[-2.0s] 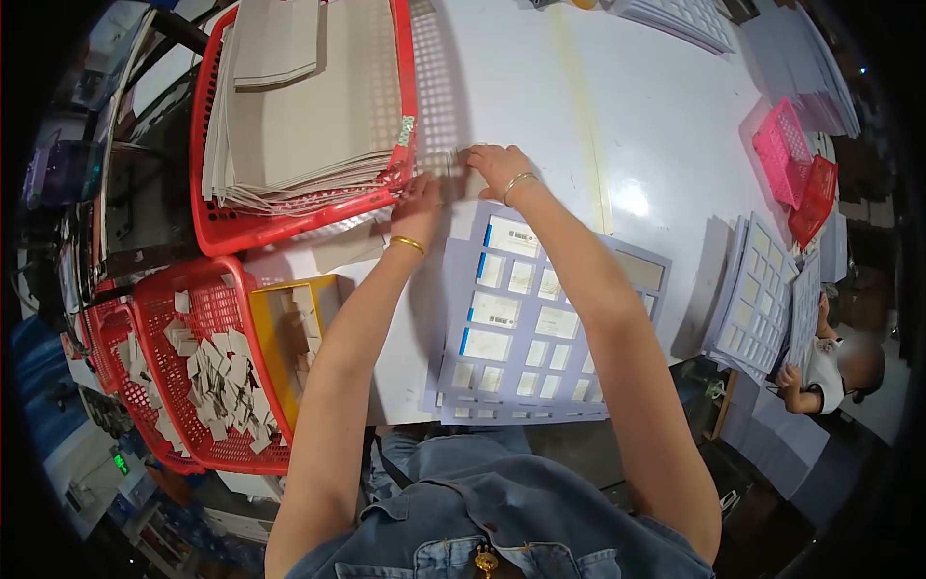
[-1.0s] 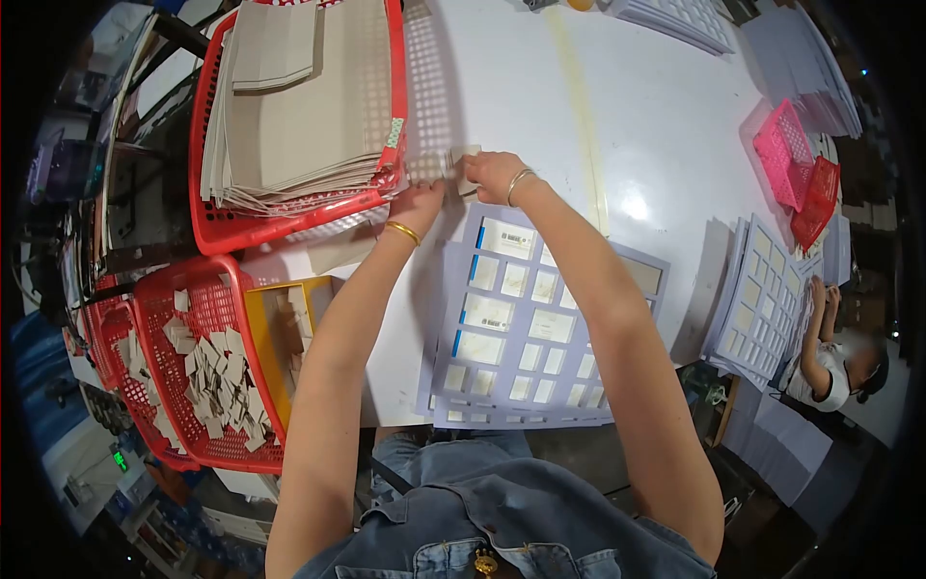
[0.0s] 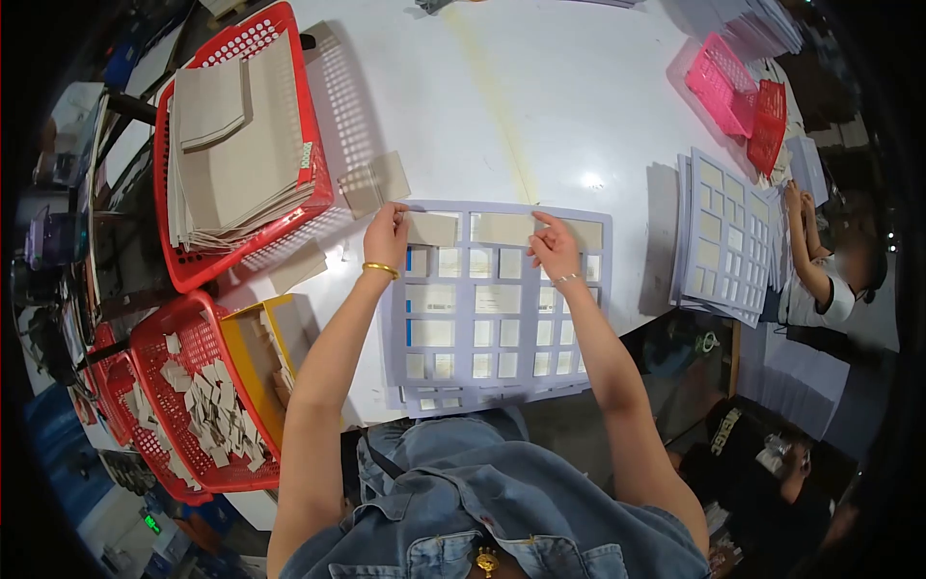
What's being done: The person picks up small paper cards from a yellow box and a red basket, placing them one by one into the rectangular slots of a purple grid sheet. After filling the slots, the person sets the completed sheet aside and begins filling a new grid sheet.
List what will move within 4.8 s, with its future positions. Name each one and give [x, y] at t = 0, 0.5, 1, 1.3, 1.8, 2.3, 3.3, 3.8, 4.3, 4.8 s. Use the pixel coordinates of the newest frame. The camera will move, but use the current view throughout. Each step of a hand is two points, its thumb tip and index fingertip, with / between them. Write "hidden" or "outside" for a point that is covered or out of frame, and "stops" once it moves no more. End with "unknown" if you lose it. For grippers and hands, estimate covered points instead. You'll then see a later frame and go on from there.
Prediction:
bunch of small beige cards: hidden hidden hidden hidden [244, 431] [247, 417] [256, 429] [218, 422] [290, 339] [317, 310]
left hand: [405, 221]/[403, 210] [412, 216]/[410, 204] [412, 262]/[425, 247] [357, 347]/[351, 333] [214, 425]/[204, 421] [254, 441]/[238, 435] [268, 440]/[250, 433] [239, 439]/[211, 433] [303, 384]/[272, 351] [334, 358]/[310, 328]
right hand: [534, 239]/[534, 215] [522, 232]/[521, 209] [515, 248]/[505, 241] [513, 247]/[504, 238] [302, 310]/[283, 301] [243, 394]/[229, 364] [243, 445]/[249, 410] [218, 428]/[219, 412] [288, 340]/[294, 313] [324, 319]/[330, 293]

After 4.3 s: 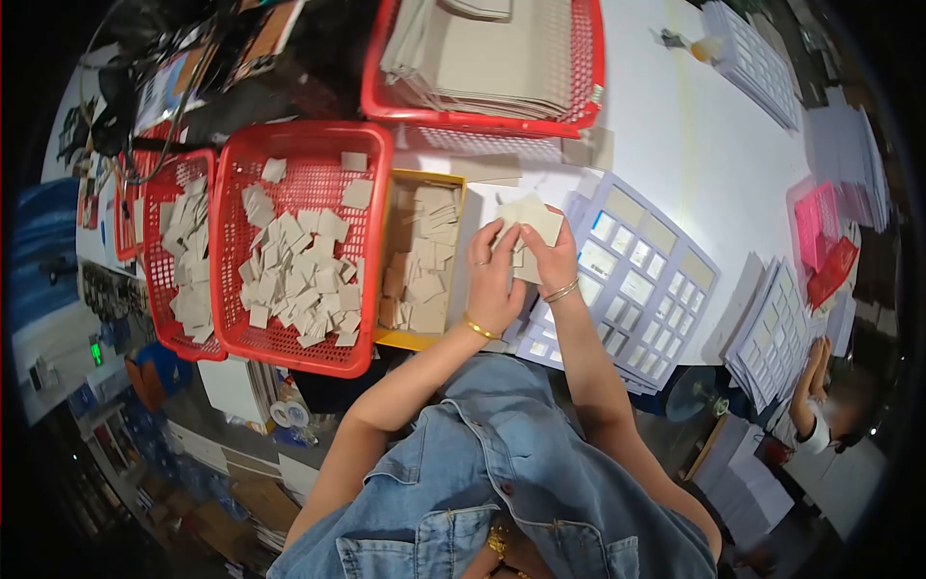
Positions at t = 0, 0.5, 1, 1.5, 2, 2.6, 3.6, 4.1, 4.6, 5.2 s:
bunch of small beige cards: [527, 227] [500, 217] stops
small beige card: hidden hidden hidden hidden [496, 261] [593, 238] [605, 226] stops
small beige card: hidden hidden hidden hidden [522, 211] [648, 237] [620, 238] stops
small beige card: hidden hidden hidden hidden hidden hidden hidden hidden [499, 220] [615, 246]
small beige card: hidden hidden hidden hidden hidden hidden hidden [536, 216] [531, 215] [675, 269]
left hand: [512, 275]/[515, 228] [493, 267]/[496, 229] [498, 261]/[500, 233] [506, 256]/[506, 245] [501, 262]/[499, 254] [585, 226]/[585, 221] [591, 234]/[607, 232] [496, 236]/[505, 215] [501, 236]/[504, 225] [605, 237]/[608, 231]
right hand: [521, 227]/[532, 207] [501, 228]/[517, 208] [524, 211]/[527, 207] [532, 221]/[534, 204] [529, 218]/[531, 209] [658, 235]/[659, 229] [627, 246]/[622, 242] [557, 219]/[561, 204] [533, 220]/[536, 209] [680, 270]/[683, 265]

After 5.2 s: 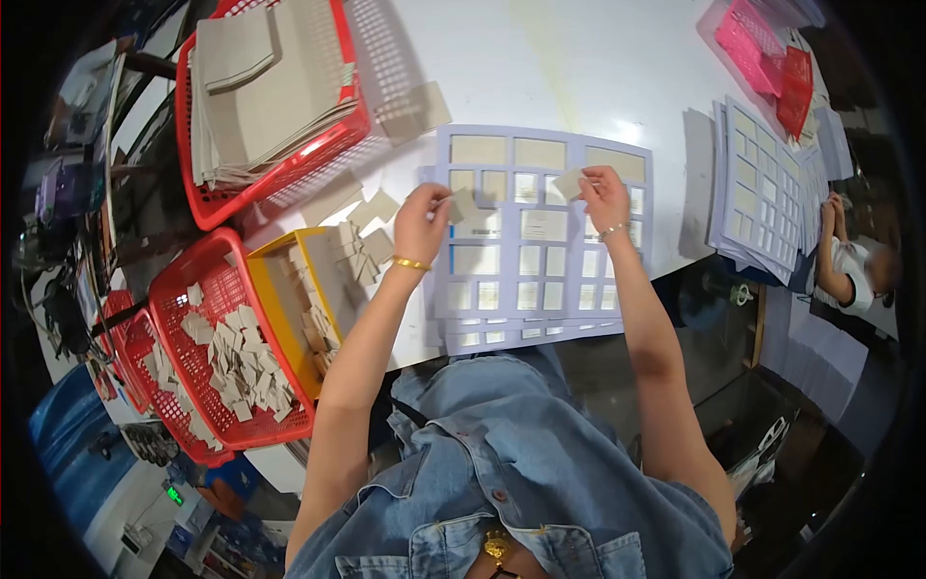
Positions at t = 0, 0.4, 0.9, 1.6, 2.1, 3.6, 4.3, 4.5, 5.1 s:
small beige card: [462, 206] [522, 187] stops
left hand: [445, 204]/[443, 195] [515, 176]/[516, 170] [520, 172]/[520, 170] [514, 221]/[534, 201] [504, 217]/[510, 201] [502, 228]/[519, 212] [508, 215]/[532, 192] [508, 213]/[533, 193] [377, 282]/[379, 271]
right hand: [579, 181]/[580, 173] [571, 180]/[568, 174] [562, 184]/[561, 179] [557, 199]/[554, 196] [558, 208]/[554, 205] [521, 174]/[520, 175] [570, 203]/[560, 195] [571, 201]/[560, 188] [513, 179]/[503, 173]

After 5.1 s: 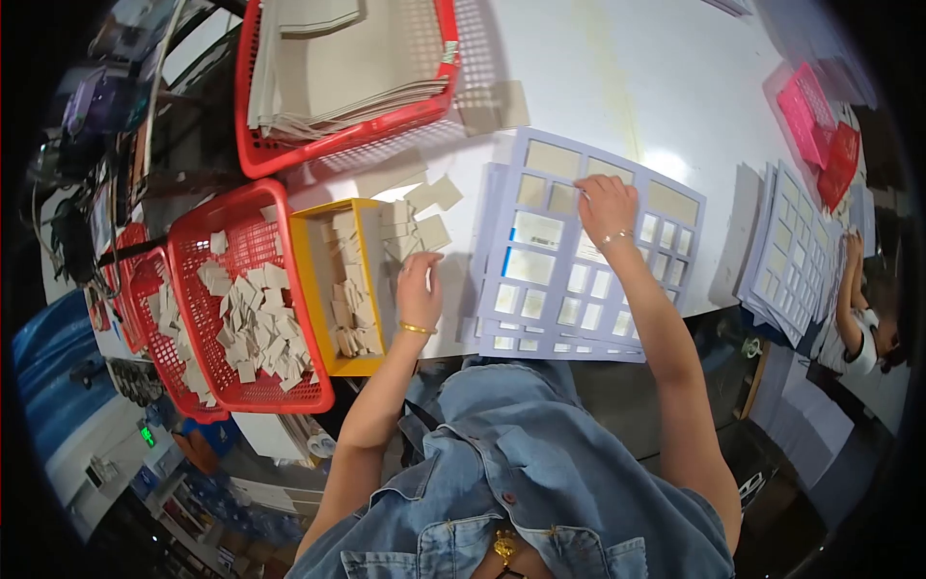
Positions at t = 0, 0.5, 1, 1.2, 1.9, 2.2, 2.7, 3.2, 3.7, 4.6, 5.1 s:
bunch of medium beige cards: hidden hidden [174, 298] [174, 298] [174, 298] [170, 290] [152, 299] [162, 326] [161, 332] [422, 200] [426, 162]
left hand: [431, 270]/[437, 259] [329, 290]/[329, 284] [187, 369]/[181, 370] [173, 343]/[156, 340] [183, 294]/[166, 274] [175, 290]/[167, 274] [160, 304]/[141, 293] [152, 336]/[154, 339] [152, 349]/[155, 340] [405, 197]/[410, 192] [411, 147]/[397, 146]
right hand: [585, 197]/[577, 190] [441, 197]/[438, 192] [426, 258]/[422, 253] [410, 262]/[406, 257] [363, 298]/[361, 293] [366, 303]/[364, 298] [364, 310]/[363, 307] [363, 310]/[362, 305] [249, 316]/[238, 269] [452, 200]/[478, 179] [457, 153]/[471, 133]

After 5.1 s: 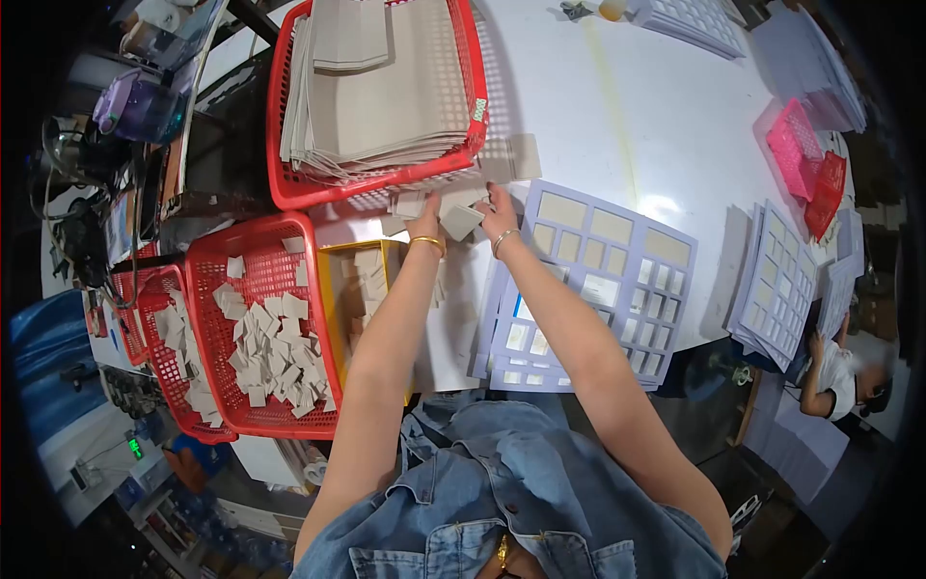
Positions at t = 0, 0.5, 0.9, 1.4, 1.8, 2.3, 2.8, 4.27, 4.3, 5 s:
medium beige card: hidden [476, 230] [478, 241] [455, 283] [491, 283] [533, 307] stops
medium beige card: hidden hidden [485, 230] [461, 256] [535, 246] [593, 279] [571, 275] [545, 274] stops
left hand: [433, 193]/[418, 189] [469, 206]/[470, 212] [461, 239]/[463, 246] [432, 280]/[438, 276] [470, 286]/[464, 274] [521, 297]/[519, 288] [526, 299]/[527, 288] [380, 323]/[367, 312] [379, 323]/[366, 315] [347, 339]/[343, 341]
right hand: [477, 201]/[488, 182] [483, 219]/[490, 203] [492, 225]/[497, 214] [473, 274]/[477, 264] [559, 252]/[565, 247] [612, 287]/[615, 282] [592, 278]/[593, 273] [370, 298]/[364, 293] [369, 299]/[364, 293] [399, 317]/[400, 307]

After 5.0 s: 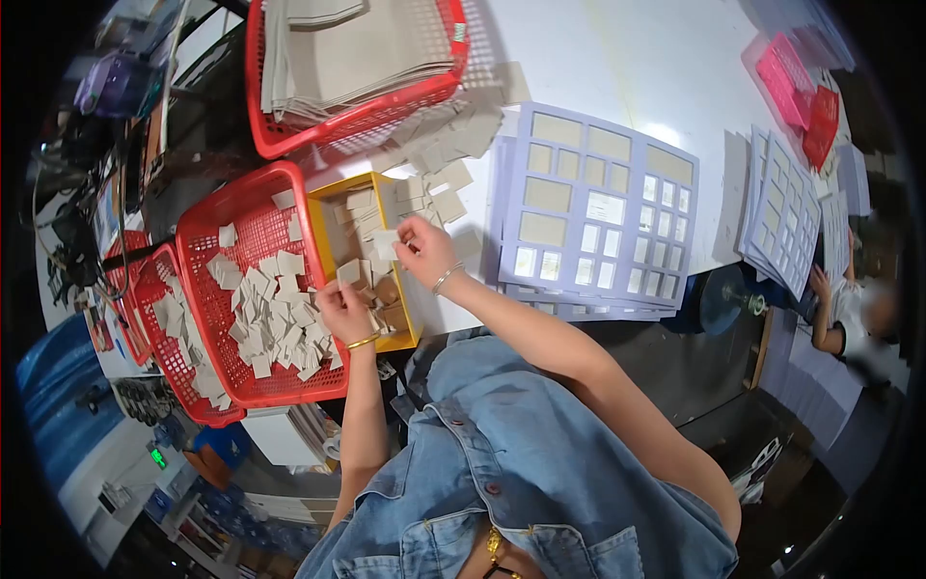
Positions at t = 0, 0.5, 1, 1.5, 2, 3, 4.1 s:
purple grid sheet: [603, 207] [603, 207] [603, 207] [603, 207] [613, 211] [803, 222] [781, 201]
small narrow beige card: [349, 272] [529, 266] [541, 263] [545, 267] [545, 267] [545, 267] hidden
small narrow beige card: [386, 245] [560, 266] [562, 267] [573, 271] [573, 271] [573, 271] hidden
left hand: [345, 283]/[341, 286] [508, 262]/[510, 255] [523, 256]/[529, 250] [496, 269]/[498, 250] [497, 284]/[506, 275] [497, 253]/[511, 241] [337, 161]/[324, 146]
right hand: [397, 245]/[397, 235] [561, 257]/[562, 254] [557, 260]/[556, 256] [591, 296]/[585, 282] [575, 309]/[577, 296] [798, 282]/[790, 281] [664, 257]/[666, 243]

